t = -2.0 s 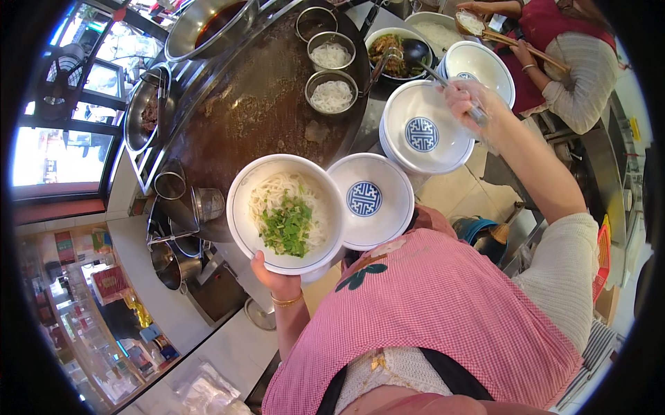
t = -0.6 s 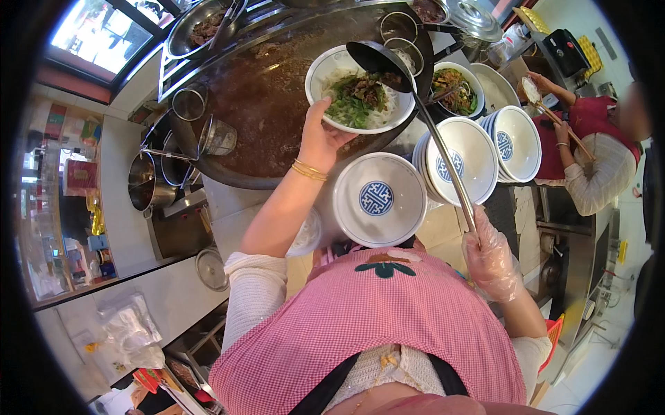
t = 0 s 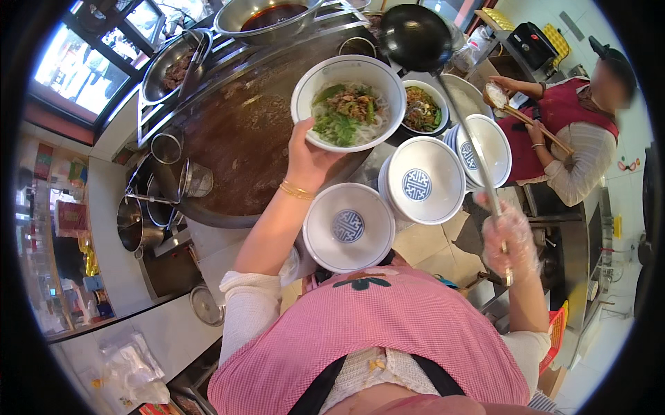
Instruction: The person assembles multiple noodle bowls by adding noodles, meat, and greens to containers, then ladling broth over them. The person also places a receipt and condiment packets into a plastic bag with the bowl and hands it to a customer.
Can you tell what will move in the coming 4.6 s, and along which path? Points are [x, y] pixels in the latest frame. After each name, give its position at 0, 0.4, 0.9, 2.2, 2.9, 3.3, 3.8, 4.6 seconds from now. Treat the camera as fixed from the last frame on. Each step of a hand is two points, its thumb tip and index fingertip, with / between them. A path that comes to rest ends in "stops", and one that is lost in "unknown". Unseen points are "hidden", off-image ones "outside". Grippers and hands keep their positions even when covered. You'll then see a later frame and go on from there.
white ceramic bowl of noodles: [348, 104] [316, 125] [306, 140] [315, 146] [333, 126] [303, 133] [235, 192] [179, 253]
long-handled black ladle: [453, 109] [460, 110] [458, 116] [452, 136] [476, 117] [367, 142] [308, 160] [175, 222]
left hand: [307, 120]/[322, 112] [276, 143]/[287, 130] [267, 158]/[278, 144] [272, 162]/[283, 148] [295, 141]/[308, 130] [266, 146]/[283, 138] [201, 214]/[218, 197] [170, 281]/[177, 261]
right hand: [498, 219]/[482, 200] [490, 155]/[485, 138] [488, 157]/[488, 153] [463, 151]/[454, 151] [508, 206]/[485, 192] [445, 263]/[435, 232] [404, 270]/[384, 239] [248, 301]/[255, 270]

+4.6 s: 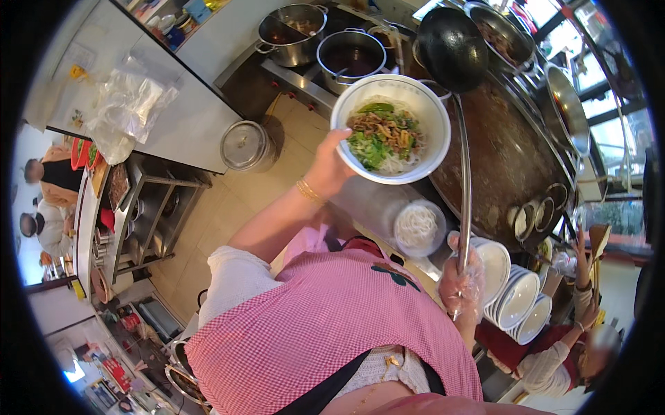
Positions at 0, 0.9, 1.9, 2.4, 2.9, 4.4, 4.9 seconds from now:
white ceramic bowl of noodles: [391, 129] [253, 59] [231, 53] [246, 31] [245, 39] [269, 20] [261, 19]
large steel soup ladle: [301, 31] [301, 31] [308, 46] [325, 44] [325, 33] [282, 17] [292, 9]
left hand: [348, 129]/[364, 123] [222, 69]/[232, 68] [209, 62]/[215, 63] [225, 38]/[233, 40] [223, 47]/[228, 47] [253, 24]/[257, 26] [244, 26]/[248, 27]
right hand: [457, 266]/[448, 238] [474, 15]/[463, 14] [307, 48]/[310, 49] [335, 51]/[338, 52] [331, 43]/[334, 40] [285, 21]/[290, 19] [290, 22]/[297, 17]

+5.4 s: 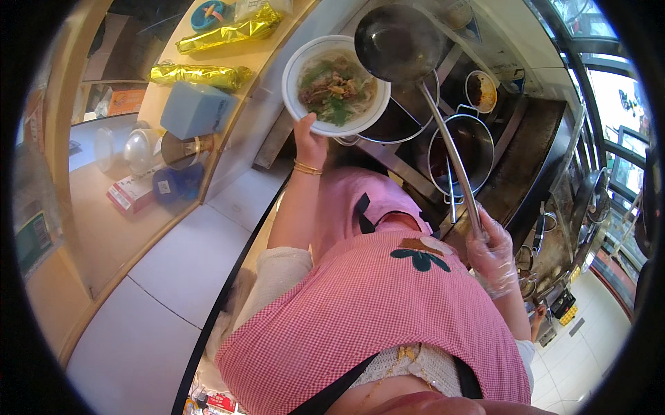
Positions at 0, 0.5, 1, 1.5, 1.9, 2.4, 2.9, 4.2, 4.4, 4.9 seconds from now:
white ceramic bowl of noodles: [336, 86] [277, 127] [272, 134] [280, 132] [284, 129] [299, 116] [345, 102] [297, 129] [309, 125] [379, 123]
large steel soup ladle: [432, 106] [402, 134] [407, 139] [408, 136] [402, 143] [414, 131] [409, 124] [425, 138] [435, 119] [440, 136]
steel sauce ladle: [451, 192] [451, 192] [451, 192] [451, 192] [451, 192] [451, 192] [451, 192] [451, 192] [459, 189] [472, 185]
left hand: [307, 115]/[308, 108] [260, 162]/[259, 144] [256, 170]/[254, 151] [261, 168]/[261, 150] [264, 164]/[264, 147] [277, 147]/[276, 136] [315, 122]/[311, 103] [273, 162]/[274, 143] [281, 156]/[282, 136] [339, 141]/[344, 125]
right hand: [471, 235]/[475, 206] [427, 188]/[430, 165] [429, 174]/[424, 160] [421, 171]/[421, 166] [426, 183]/[424, 167] [467, 231]/[461, 202] [453, 232]/[454, 200] [438, 198]/[440, 180] [434, 170]/[441, 147] [449, 194]/[456, 196]

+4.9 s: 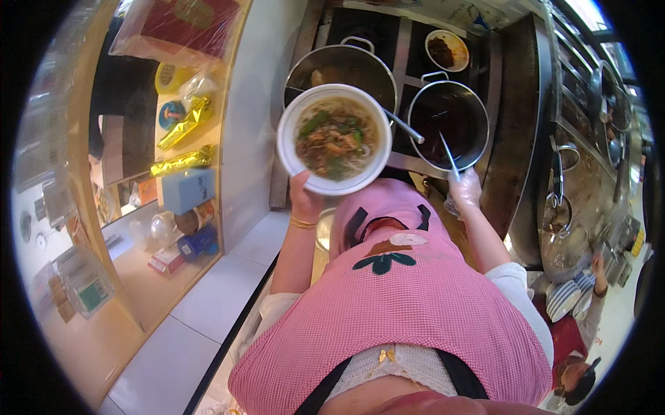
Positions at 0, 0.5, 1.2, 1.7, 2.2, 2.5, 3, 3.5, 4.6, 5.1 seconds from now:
white ceramic bowl of noodles: [335, 139] [378, 128] [369, 136] [395, 141] [449, 127] [457, 121] [402, 128] [377, 220] [339, 374] [259, 379]
steel sauce ladle: [450, 158] [450, 147] [466, 170] [498, 197] [495, 188] [505, 185] [503, 181] [459, 175] hidden hidden
clear plastic tub of noodles: hidden hidden [524, 298] [524, 298] [524, 298] [524, 298] [524, 298] [524, 298] [445, 317] [315, 349]
left hand: [302, 172]/[308, 154] [338, 152]/[344, 131] [330, 158]/[334, 136] [356, 155]/[358, 135] [408, 125]/[406, 109] [412, 120]/[410, 103] [363, 147]/[360, 121] [345, 241]/[352, 224] [335, 364]/[332, 350] [273, 379]/[264, 371]
right hand: [454, 171]/[463, 169] [448, 164]/[450, 166] [457, 189]/[457, 190] [487, 243]/[488, 232] [481, 261]/[488, 237] [490, 262]/[504, 239] [497, 239]/[496, 219] [443, 179]/[444, 174] [459, 305]/[461, 298] [327, 329]/[326, 326]

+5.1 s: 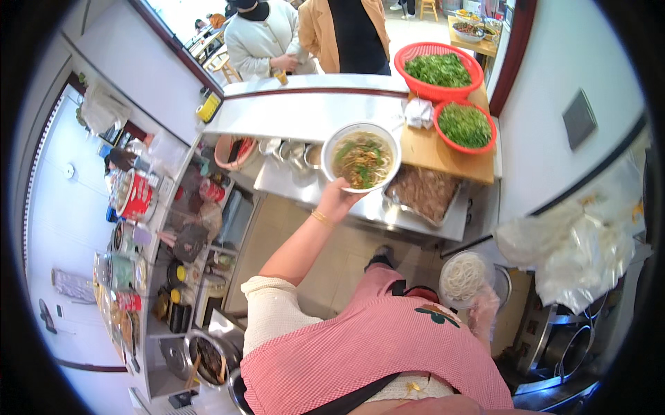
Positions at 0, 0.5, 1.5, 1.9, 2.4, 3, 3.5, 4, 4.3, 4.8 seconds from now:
white ceramic bowl of noodles: [361, 158] [319, 113] [320, 71] [320, 71] hidden hidden hidden hidden hidden hidden
clear plastic tub of noodles: [465, 279] [414, 197] [410, 201] [398, 195] [372, 191] [382, 185] [394, 161] [387, 134] [392, 132] [370, 115]
handful of sliced meat: hidden hidden hidden hidden hidden [438, 209] [399, 171] [394, 157] [401, 164] [365, 152]
left hand: [349, 184]/[357, 168] [314, 134]/[319, 131] [402, 191]/[403, 189] [378, 199]/[391, 214] [345, 212]/[355, 212] [362, 212]/[366, 205] [383, 191]/[390, 186] [377, 168]/[389, 162] [379, 163]/[393, 161] [346, 156]/[352, 146]
right hand: [483, 292]/[479, 289] [439, 226]/[433, 220] [433, 231]/[431, 226] [415, 223]/[411, 217] [416, 207]/[425, 195] [437, 203]/[439, 202] [400, 183]/[404, 166] [404, 169]/[408, 149] [419, 154]/[421, 140] [434, 215]/[433, 212]

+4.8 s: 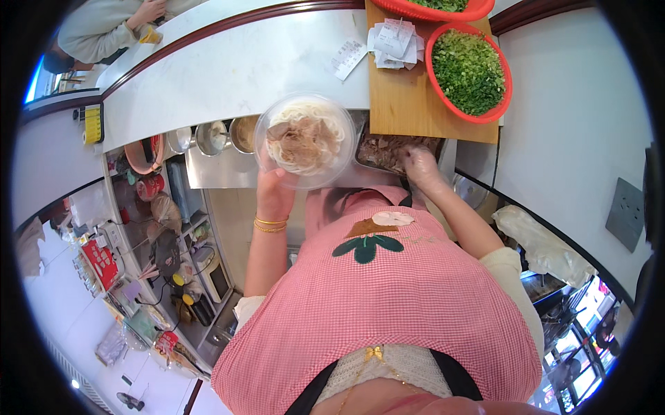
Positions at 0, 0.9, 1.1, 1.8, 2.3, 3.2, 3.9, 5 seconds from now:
clear plastic tub of noodles: [306, 140] [312, 124] [331, 116] [322, 69] [326, 53] [350, 19] [203, 170] [201, 183]
handful of sliced meat: [303, 139] [309, 125] [326, 117] [322, 73] [324, 53] [365, 36] [211, 179] [205, 194]
single slice of meat: hidden [404, 148] [396, 137] [326, 65] [331, 46] hidden hidden hidden
handful of chopped greens: hidden hidden hidden hidden outside [332, 5] [201, 170] [200, 182]
left hand: [283, 170]/[280, 126] [283, 142]/[288, 108] [297, 129]/[296, 98] [289, 90]/[308, 59] [292, 71]/[299, 44] [317, 38]/[333, 31] [193, 191]/[199, 168] [192, 203]/[195, 186]
right hand: [401, 155]/[400, 149] [410, 142]/[407, 145] [407, 142]/[402, 144] [396, 43]/[391, 43] [410, 1]/outside outside [219, 129]/[221, 115] [206, 142]/[213, 141]

